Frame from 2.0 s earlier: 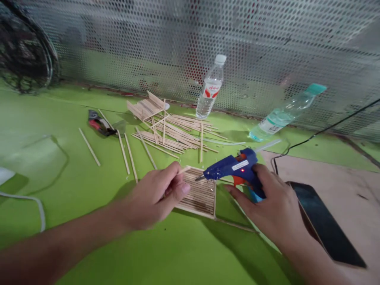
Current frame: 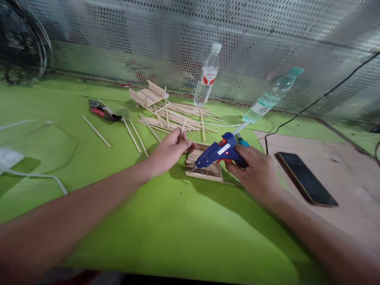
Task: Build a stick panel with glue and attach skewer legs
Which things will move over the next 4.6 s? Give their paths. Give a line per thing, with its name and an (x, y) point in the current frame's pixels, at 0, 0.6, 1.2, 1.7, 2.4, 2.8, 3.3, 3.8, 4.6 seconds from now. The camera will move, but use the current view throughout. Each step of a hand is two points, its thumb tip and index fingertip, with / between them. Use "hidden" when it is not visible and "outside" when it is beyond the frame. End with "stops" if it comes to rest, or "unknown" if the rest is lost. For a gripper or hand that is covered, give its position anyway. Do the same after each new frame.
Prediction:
blue hot glue gun: (221, 151) (224, 152) (227, 150) (228, 152) (232, 150) (235, 151) (237, 150) (238, 150) (240, 149)
right hand: (229, 159)/(227, 153) (234, 159)/(231, 157) (235, 158)/(232, 152) (238, 158)/(233, 150) (242, 155)/(236, 149) (246, 154)/(240, 151) (250, 154)/(243, 150) (251, 154)/(242, 149) (251, 156)/(246, 149)

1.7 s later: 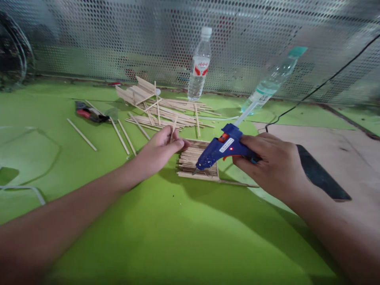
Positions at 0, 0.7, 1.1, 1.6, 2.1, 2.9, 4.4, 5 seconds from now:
blue hot glue gun: (224, 147) (229, 145) (233, 145) (235, 144) (236, 144) (240, 142) (245, 142) (247, 143)
right hand: (235, 153)/(229, 144) (240, 150)/(233, 143) (244, 149)/(237, 145) (248, 148)/(240, 144) (250, 148)/(239, 143) (249, 150)/(243, 143) (260, 148)/(251, 144) (263, 147)/(252, 144)

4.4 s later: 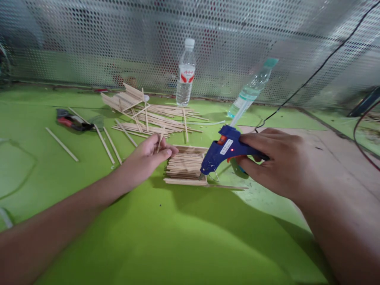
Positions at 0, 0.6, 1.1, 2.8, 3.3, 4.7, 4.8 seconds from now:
blue hot glue gun: (226, 148) (227, 149) (230, 148) (204, 101) (205, 107) stops
thin wooden stick: (160, 139) (160, 140) (160, 139) (162, 130) (182, 152) (185, 178) (186, 179)
left hand: (174, 151)/(167, 153) (174, 150)/(167, 153) (174, 150)/(166, 153) (165, 131)/(171, 128) (181, 157)/(185, 153) (167, 178)/(174, 177) (167, 178)/(175, 177)
right hand: (242, 153)/(233, 149) (244, 151)/(234, 148) (247, 150)/(238, 147) (204, 101)/(210, 98) (202, 154)/(194, 151) (203, 178)/(204, 183) (203, 177)/(204, 183)

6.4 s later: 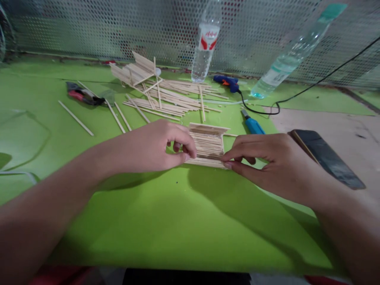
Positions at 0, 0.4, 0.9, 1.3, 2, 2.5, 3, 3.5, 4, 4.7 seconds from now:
thin wooden stick: (207, 160) (207, 160) (208, 159) (208, 160) (205, 162) (202, 161) (199, 161) (198, 162) stops
left hand: (187, 157)/(195, 161) (188, 158)/(195, 162) (188, 159)/(196, 162) (187, 159)/(196, 164) (188, 162)/(194, 163) (185, 165)/(190, 159) (184, 163)/(185, 164) (184, 161)/(181, 164) stops
right hand: (228, 160)/(221, 164) (227, 160)/(220, 165) (228, 159)/(220, 163) (224, 161)/(217, 165) (219, 163)/(206, 167) (215, 164)/(197, 159) (210, 170)/(191, 157) (208, 170)/(189, 159) (209, 170)/(189, 160) (206, 168)/(188, 161)

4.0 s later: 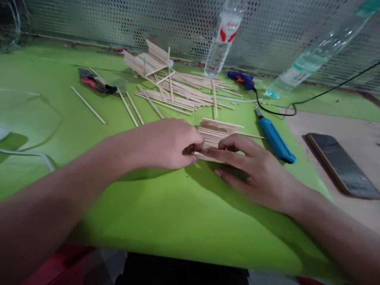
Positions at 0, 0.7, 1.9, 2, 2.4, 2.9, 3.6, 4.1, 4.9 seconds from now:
left hand: (194, 157)/(189, 158) (195, 157)/(189, 159) (190, 153)/(190, 158) (191, 154)/(190, 159) (190, 153)/(189, 158) (192, 155)/(187, 154) (200, 158)/(199, 158) (199, 157)/(195, 158) (219, 142)/(212, 147)
right hand: (221, 167)/(202, 156) (218, 165)/(202, 156) (210, 159)/(199, 159) (210, 159)/(201, 160) (210, 159)/(200, 159) (210, 162)/(201, 154) (218, 161)/(207, 156) stops

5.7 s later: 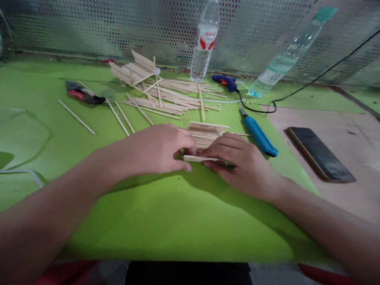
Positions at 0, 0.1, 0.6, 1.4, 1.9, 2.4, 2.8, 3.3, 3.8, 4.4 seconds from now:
left hand: (190, 165)/(191, 158) (189, 161)/(190, 159) (193, 156)/(189, 158) (194, 160)/(191, 159) (199, 159)/(191, 160) (197, 153)/(191, 161) (194, 157)/(192, 159) (199, 156)/(192, 162) (198, 158)/(195, 160) (199, 160)/(199, 159)
right hand: (209, 159)/(198, 159) (209, 159)/(197, 159) (209, 160)/(198, 159) (208, 161)/(200, 160) (209, 160)/(200, 161) (210, 160)/(200, 161) (209, 162)/(202, 161) (208, 160)/(202, 163) (211, 161)/(208, 162) (211, 162)/(210, 162)

